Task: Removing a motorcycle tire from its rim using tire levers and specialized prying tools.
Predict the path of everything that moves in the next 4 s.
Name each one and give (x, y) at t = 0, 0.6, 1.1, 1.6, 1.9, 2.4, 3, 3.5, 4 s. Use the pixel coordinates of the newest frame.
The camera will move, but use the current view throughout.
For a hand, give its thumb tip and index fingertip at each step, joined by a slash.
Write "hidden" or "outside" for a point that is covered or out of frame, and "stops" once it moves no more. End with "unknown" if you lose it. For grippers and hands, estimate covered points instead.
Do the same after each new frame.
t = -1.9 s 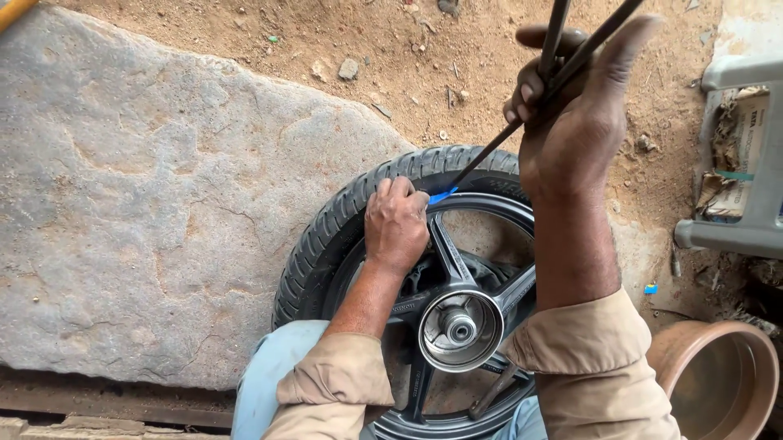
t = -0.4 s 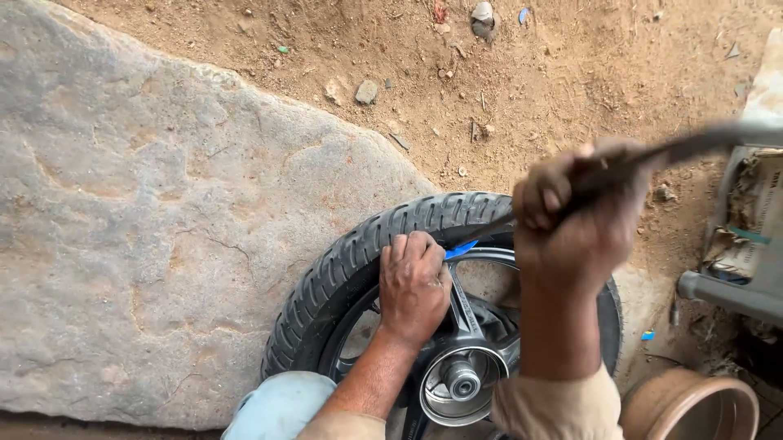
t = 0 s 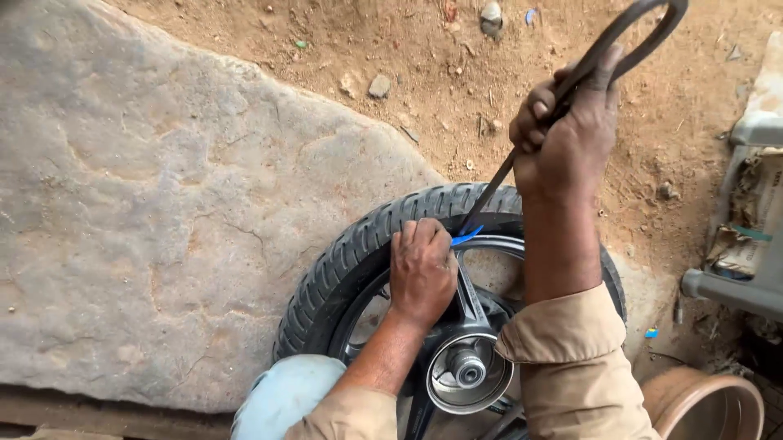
loop-handled metal tire lever: (547, 120) (550, 137) (554, 140) (541, 151) (577, 143) (579, 199) (561, 263) (531, 258) (530, 328)
flat-tipped steel tire lever: (504, 424) (504, 424) (504, 424) (504, 424) (504, 424) (504, 424) (504, 424) (537, 437) outside
dark blue plastic rim protector: (465, 237) (460, 239) (460, 236) (464, 242) (468, 229) (463, 241) (455, 238) (448, 236) (448, 236)
left hand: (445, 253)/(446, 247) (441, 251)/(444, 246) (440, 251)/(444, 243) (444, 253)/(446, 245) (447, 246)/(449, 237) (446, 247)/(446, 243) (443, 255)/(443, 240) (478, 235)/(461, 183) (621, 295)/(624, 292)
right hand: (620, 63)/(567, 80) (624, 83)/(569, 98) (630, 104)/(568, 124) (647, 111)/(563, 135) (696, 109)/(595, 132) (720, 185)/(593, 190) (701, 312)/(570, 274) (677, 281)/(561, 244) (546, 395)/(548, 377)

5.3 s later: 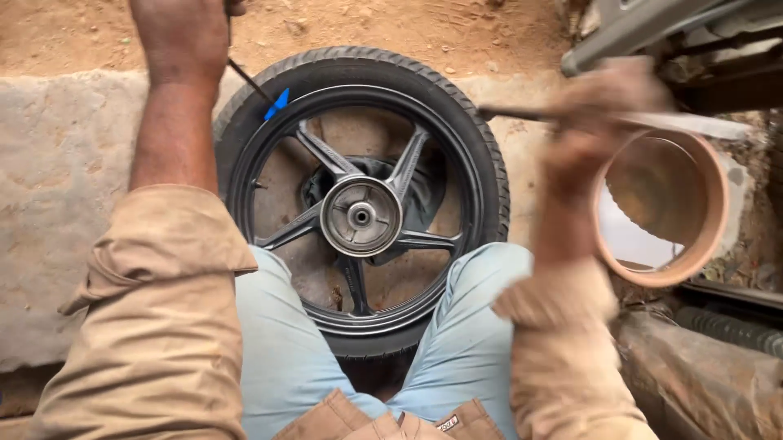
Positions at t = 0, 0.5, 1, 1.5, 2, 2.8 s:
loop-handled metal tire lever: hidden (224, 38) (226, 22) (222, 29) (209, 26) (206, 34)
flat-tipped steel tire lever: (606, 119) (577, 95) (689, 124) (424, 85) (340, 12) outside
right hand: (672, 82)/(627, 120) (584, 57)/(565, 84) (627, 113)/(616, 133) (422, 97)/(431, 74) (325, 30)/(336, 37) (296, 36)/(305, 22)

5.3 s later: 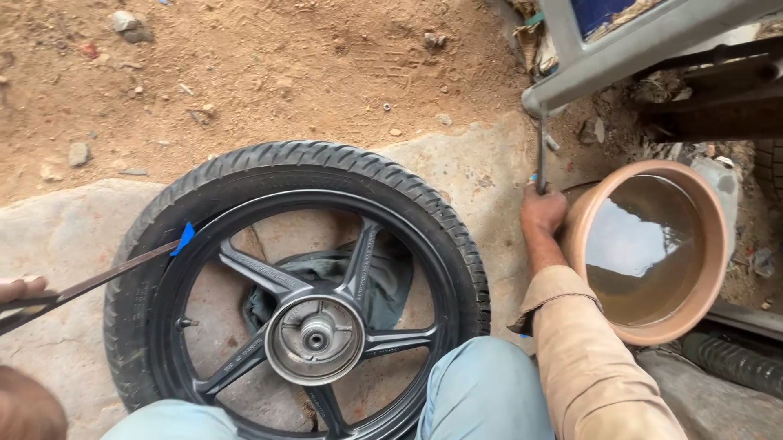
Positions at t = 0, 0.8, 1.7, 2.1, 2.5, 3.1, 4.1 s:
loop-handled metal tire lever: (51, 302) (1, 352) (103, 337) (95, 338) (121, 342) (123, 338) (163, 324)
flat-tipped steel tire lever: (542, 171) (441, 232) (400, 247) (508, 332) (581, 362) (383, 247) (61, 239)
small light blue and yellow plastic piece: (533, 180) (414, 264) (381, 272) (453, 308) (541, 352) (379, 275) hidden
left hand: (5, 305)/(36, 303) outside (121, 297)/(140, 293) (113, 303)/(127, 292) (132, 312)/(134, 334) (126, 334)/(133, 356) (164, 309)/(177, 302)
right hand: (529, 181)/(535, 190) (426, 261)/(426, 246) (388, 283)/(392, 276) (485, 360)/(490, 344) (539, 370)/(552, 367) (384, 274)/(402, 270) (122, 273)/(120, 257)

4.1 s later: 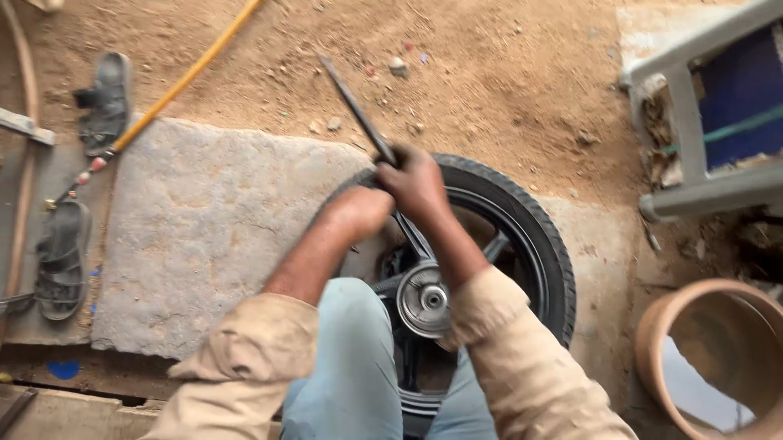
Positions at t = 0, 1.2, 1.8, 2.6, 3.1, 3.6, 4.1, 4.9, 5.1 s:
loop-handled metal tire lever: (371, 218) (362, 240) (373, 233) (377, 249) (375, 254) (393, 264) (411, 272) (416, 255) (414, 253)
flat-tipped steel tire lever: (373, 134) (352, 201) (426, 171) (416, 166) (429, 174) (454, 196) (452, 202) (466, 210) (466, 200)
small light blue and yellow plastic piece: hidden hidden hidden (411, 184) (414, 189) (436, 204) (437, 210) (449, 210) (446, 200)
left hand: (386, 204)/(378, 211) (389, 250)/(379, 255) (398, 255)/(365, 236) (400, 274)/(371, 247) (396, 283)/(369, 255) (425, 308)/(392, 270) (412, 244)/(377, 213) (421, 228)/(380, 213) (421, 227)/(378, 215)
right hand: (389, 168)/(387, 160) (365, 228)/(363, 223) (428, 189)/(433, 187) (417, 183)/(422, 180) (420, 189)/(430, 183) (442, 216)/(448, 213) (441, 214)/(444, 209) (451, 220)/(454, 214) (448, 213)/(453, 207)

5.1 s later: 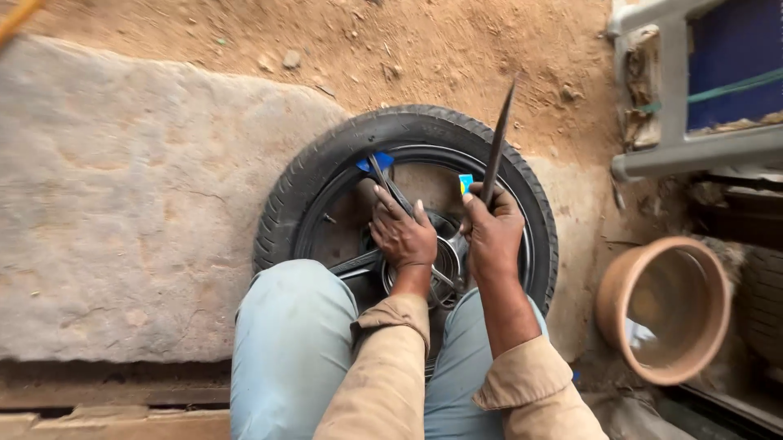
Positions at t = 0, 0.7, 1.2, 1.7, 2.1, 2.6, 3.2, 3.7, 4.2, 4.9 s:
flat-tipped steel tire lever: (488, 186) (487, 191) (462, 187) (602, 189) (718, 145) (643, 37) (570, 27) (544, 39) (527, 47) (506, 45)
small light blue and yellow plastic piece: (465, 183) (465, 186) (448, 186) (451, 128) (454, 130) (457, 136) (458, 140) (460, 135) (458, 126) (465, 130)
left hand: (422, 205)/(376, 190) (423, 208)/(375, 184) (442, 180)/(451, 166) (446, 123)/(451, 116) (451, 129)/(453, 127) (450, 129)/(449, 132) (448, 136)/(449, 137) (451, 134)/(450, 136) (446, 119)/(447, 120) (452, 128)/(451, 130)
right hand: (467, 198)/(471, 191) (472, 193)/(475, 186) (455, 188)/(452, 182) (579, 208)/(624, 175) (738, 160)/(702, 127) (649, 15)/(636, 18) outside unknown

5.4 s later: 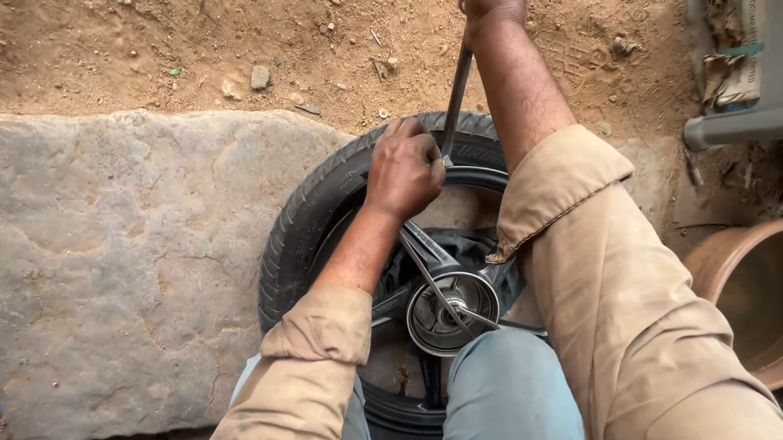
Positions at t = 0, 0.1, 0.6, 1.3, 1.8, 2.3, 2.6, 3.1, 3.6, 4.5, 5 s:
flat-tipped steel tire lever: (466, 51) (465, 51) (539, 80) (543, 347) (503, 379) (477, 378) (502, 331) (497, 325) (510, 299) (594, 321) (677, 152)
small light blue and yellow plastic piece: (447, 160) (445, 162) (439, 187) (433, 221) stops
left hand: (433, 156)/(432, 165) (429, 156)/(431, 166) (489, 79)/(483, 66) outside/(616, 422) outside outside/(460, 387) (499, 423)/(450, 343) (414, 259)/(385, 216) (427, 232)/(408, 171) (428, 226)/(396, 168) (436, 241)/(397, 168)
right hand: outside/(485, 1) outside/(488, 6) (640, 31)/(553, 56) (572, 319)/(514, 311) (548, 358)/(499, 342) (504, 417)/(489, 368) (497, 372)/(495, 336) (501, 358)/(511, 341) (518, 336)/(531, 340) (607, 356)/(614, 325) (680, 119)/(693, 141)

